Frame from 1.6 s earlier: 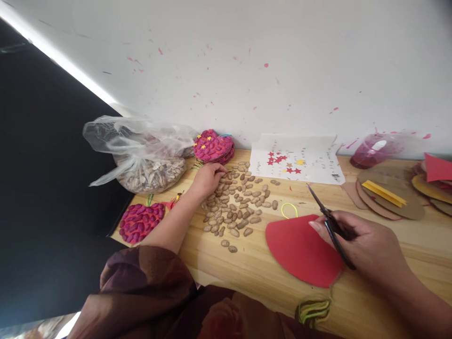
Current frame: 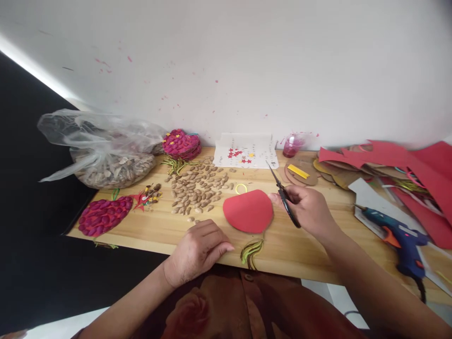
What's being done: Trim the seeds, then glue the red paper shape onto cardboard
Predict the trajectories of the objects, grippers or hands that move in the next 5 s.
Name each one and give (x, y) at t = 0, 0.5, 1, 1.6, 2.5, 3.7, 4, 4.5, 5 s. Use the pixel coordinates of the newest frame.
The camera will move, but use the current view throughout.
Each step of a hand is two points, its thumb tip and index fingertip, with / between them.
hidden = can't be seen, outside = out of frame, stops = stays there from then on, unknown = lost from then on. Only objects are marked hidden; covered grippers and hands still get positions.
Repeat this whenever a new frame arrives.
black-handled scissors: (282, 192) (303, 205) (297, 207) (310, 200) (313, 177) stops
left hand: (229, 244)/(230, 245) (263, 232)/(260, 217) (263, 232)/(262, 222) (261, 232)/(263, 226) (258, 233)/(261, 234) (246, 225)/(251, 217) (246, 225)/(251, 222) (250, 220)/(254, 223) (241, 216)/(253, 217)
right hand: (272, 197)/(285, 205) (304, 216)/(315, 223) (305, 219)/(307, 216) (316, 212)/(316, 209) (262, 205)/(268, 194) (273, 222)/(273, 208) (268, 260)/(266, 259) (281, 208)/(279, 202) (268, 213)/(273, 195)

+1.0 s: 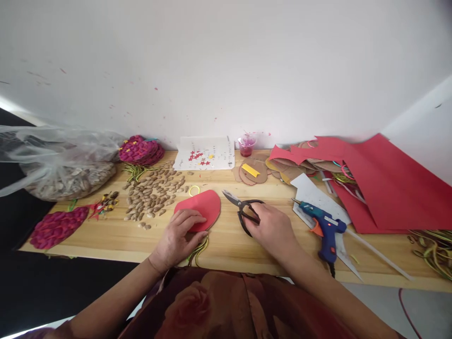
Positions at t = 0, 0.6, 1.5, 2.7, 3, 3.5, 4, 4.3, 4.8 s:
black-handled scissors: (241, 205) (252, 198) (257, 176) stops
left hand: (205, 232)/(205, 223) (202, 232)/(205, 227) (198, 234)/(202, 234) (190, 227)/(195, 218) (188, 227)/(194, 223) (191, 222)/(197, 225) (186, 219)/(196, 218) (184, 224)/(191, 219) (187, 225)/(190, 224)
right hand: (246, 217)/(250, 214) (255, 209)/(258, 206) (209, 206)/(218, 195) (211, 223)/(214, 209) (197, 259)/(200, 257) (223, 209)/(226, 202) (213, 213)/(222, 196) (214, 214)/(221, 198) (206, 223)/(220, 197)

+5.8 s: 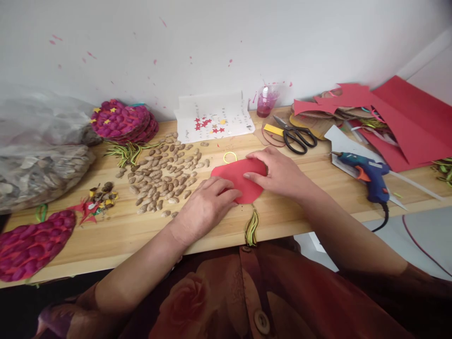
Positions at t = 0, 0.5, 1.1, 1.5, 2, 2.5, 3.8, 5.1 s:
left hand: (235, 202)/(241, 195) (235, 203)/(240, 198) (210, 176)/(217, 166) (219, 179)/(223, 162) (212, 170)/(221, 164) (214, 174)/(227, 167) (235, 196)/(237, 204) (233, 194)/(244, 195)
right hand: (247, 175)/(247, 159) (245, 178)/(247, 160) (244, 179)/(247, 161) (244, 178)/(247, 160) (244, 179)/(247, 160) (244, 180)/(246, 161) (255, 170)/(255, 158) (261, 169)/(269, 175)

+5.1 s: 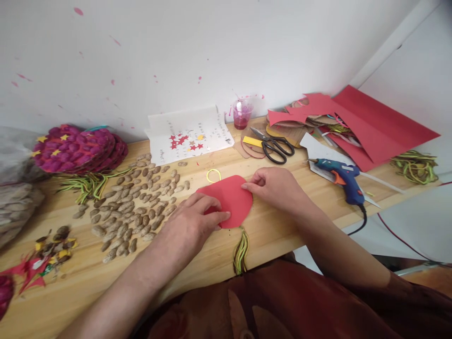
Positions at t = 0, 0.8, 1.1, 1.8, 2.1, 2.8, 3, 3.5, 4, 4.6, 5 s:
left hand: (218, 218)/(230, 216) (201, 205)/(215, 199) (186, 203)/(203, 204) (195, 202)/(195, 187) (194, 198)/(197, 191) (197, 199)/(198, 192) (195, 198)/(198, 193) (195, 198)/(199, 194) (193, 198)/(197, 194) (210, 217)/(218, 208) (218, 224)/(220, 228)

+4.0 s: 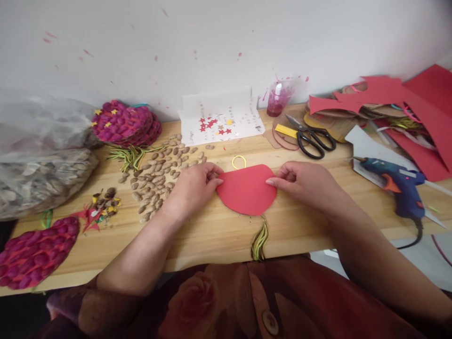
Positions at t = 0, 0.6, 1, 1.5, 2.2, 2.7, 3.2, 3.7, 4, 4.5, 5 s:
left hand: (218, 181)/(221, 179) (235, 201)/(242, 195) (242, 210)/(242, 214) (243, 210)/(240, 216) (238, 208)/(255, 212) (233, 208)/(255, 212) (233, 207)/(255, 212) (235, 207)/(253, 204) (237, 207)/(256, 199) (240, 210)/(257, 205) (242, 206)/(247, 209)
right hand: (269, 181)/(281, 184) (269, 182)/(281, 184) (269, 182)/(280, 184) (272, 184)/(272, 167) (266, 186)/(262, 170) (262, 176)/(258, 167) (261, 172)/(259, 168) stops

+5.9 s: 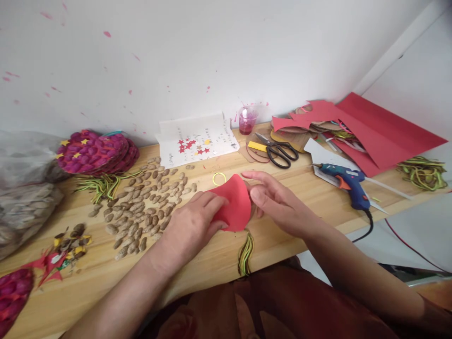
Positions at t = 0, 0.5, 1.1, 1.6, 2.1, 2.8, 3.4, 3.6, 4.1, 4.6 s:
rounded red paper shape: (230, 202) (223, 210) (221, 210) (224, 211) (218, 210) stops
blue hot glue gun: (350, 180) (350, 180) (352, 178) (371, 186) (273, 192) (257, 188) (257, 189) (257, 189) (261, 196) (265, 205)
left hand: (222, 219)/(227, 204) (222, 219)/(229, 198) (223, 217)/(226, 200) (225, 219)/(225, 202) (211, 217)/(209, 222) stops
right hand: (249, 191)/(241, 178) (245, 252)/(232, 225) (348, 192)/(359, 189) (348, 211)/(328, 191) (264, 211)/(273, 222) (247, 201)/(267, 209) (249, 201)/(269, 209) (250, 202)/(270, 211) (254, 210)/(273, 219) (258, 220)/(280, 231)

